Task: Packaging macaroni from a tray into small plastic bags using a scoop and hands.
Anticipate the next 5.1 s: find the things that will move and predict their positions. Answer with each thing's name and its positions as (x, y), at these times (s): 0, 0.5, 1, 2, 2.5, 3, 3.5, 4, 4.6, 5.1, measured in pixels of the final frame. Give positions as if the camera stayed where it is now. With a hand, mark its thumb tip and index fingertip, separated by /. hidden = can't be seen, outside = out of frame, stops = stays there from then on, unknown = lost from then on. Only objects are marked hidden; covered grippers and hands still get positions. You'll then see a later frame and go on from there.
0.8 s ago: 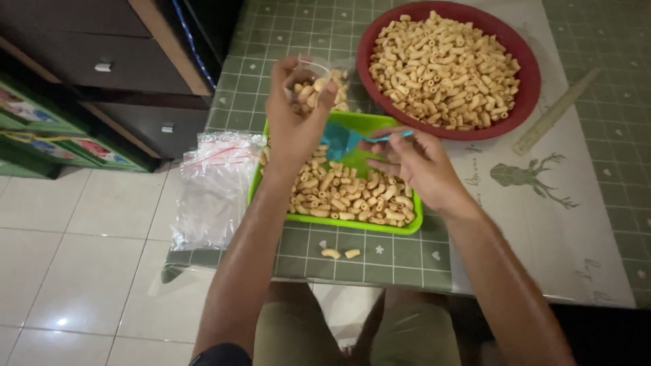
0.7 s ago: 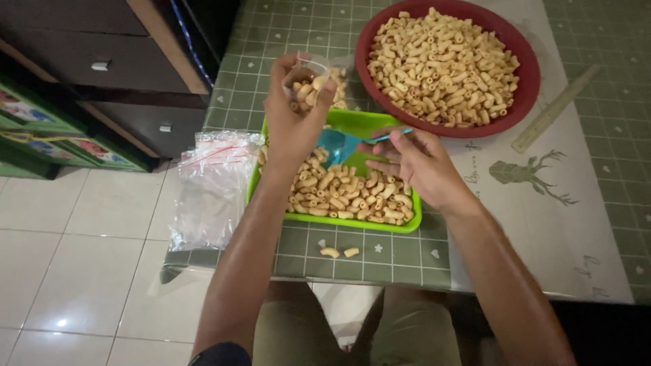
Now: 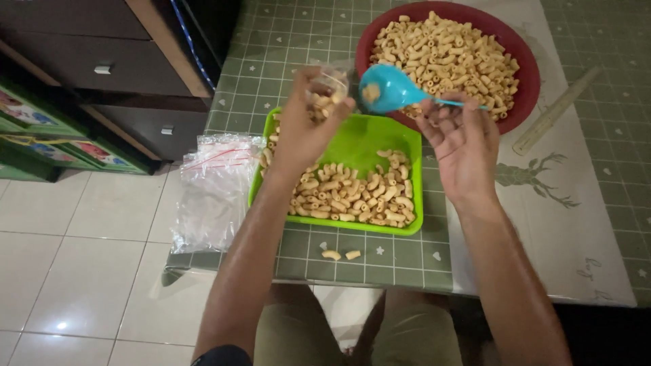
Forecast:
blue plastic scoop: (409, 94) (413, 85) (389, 134) (393, 158) stops
small clear plastic bag of macaroni: (324, 100) (346, 113) (323, 103) (340, 163) (341, 175) (341, 183) stops
left hand: (352, 100)/(329, 74) (370, 115)/(353, 84) (346, 96)/(335, 78) (326, 184)/(296, 127) (335, 194)/(311, 165) (328, 195)/(308, 167) (325, 185)/(330, 172) (332, 186)/(334, 168) (332, 187)/(335, 182) (332, 187)/(324, 168)
right hand: (469, 102)/(444, 99) (472, 121)/(447, 101) (429, 115)/(427, 129) (332, 190)/(341, 142) (352, 179)/(345, 165) (352, 173)/(352, 169) (365, 166)/(367, 166) (354, 169)/(350, 157) (353, 177)/(347, 161) (351, 177)/(341, 159)

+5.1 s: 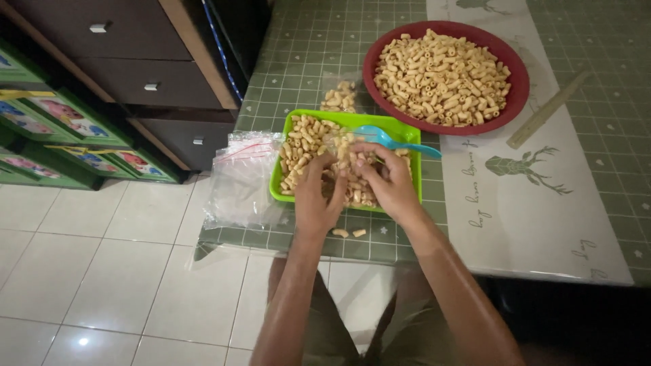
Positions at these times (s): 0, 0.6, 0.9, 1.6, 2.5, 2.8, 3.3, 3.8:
small clear plastic bag of macaroni: (349, 166) (352, 168) (350, 167) (356, 172) (357, 181) (355, 180) (344, 177) (349, 164)
left hand: (340, 168)/(334, 154) (344, 170)/(340, 152) (347, 171)/(339, 148) (353, 177)/(341, 147) (348, 179)/(339, 145) (336, 175)/(321, 144) (316, 156)/(311, 151) (351, 169)/(323, 149)
right hand: (356, 160)/(348, 144) (353, 162)/(350, 143) (354, 161)/(347, 139) (359, 161)/(357, 141) (365, 153)/(358, 130) (364, 158)/(366, 127) (344, 187)/(365, 131) (350, 166)/(356, 168)

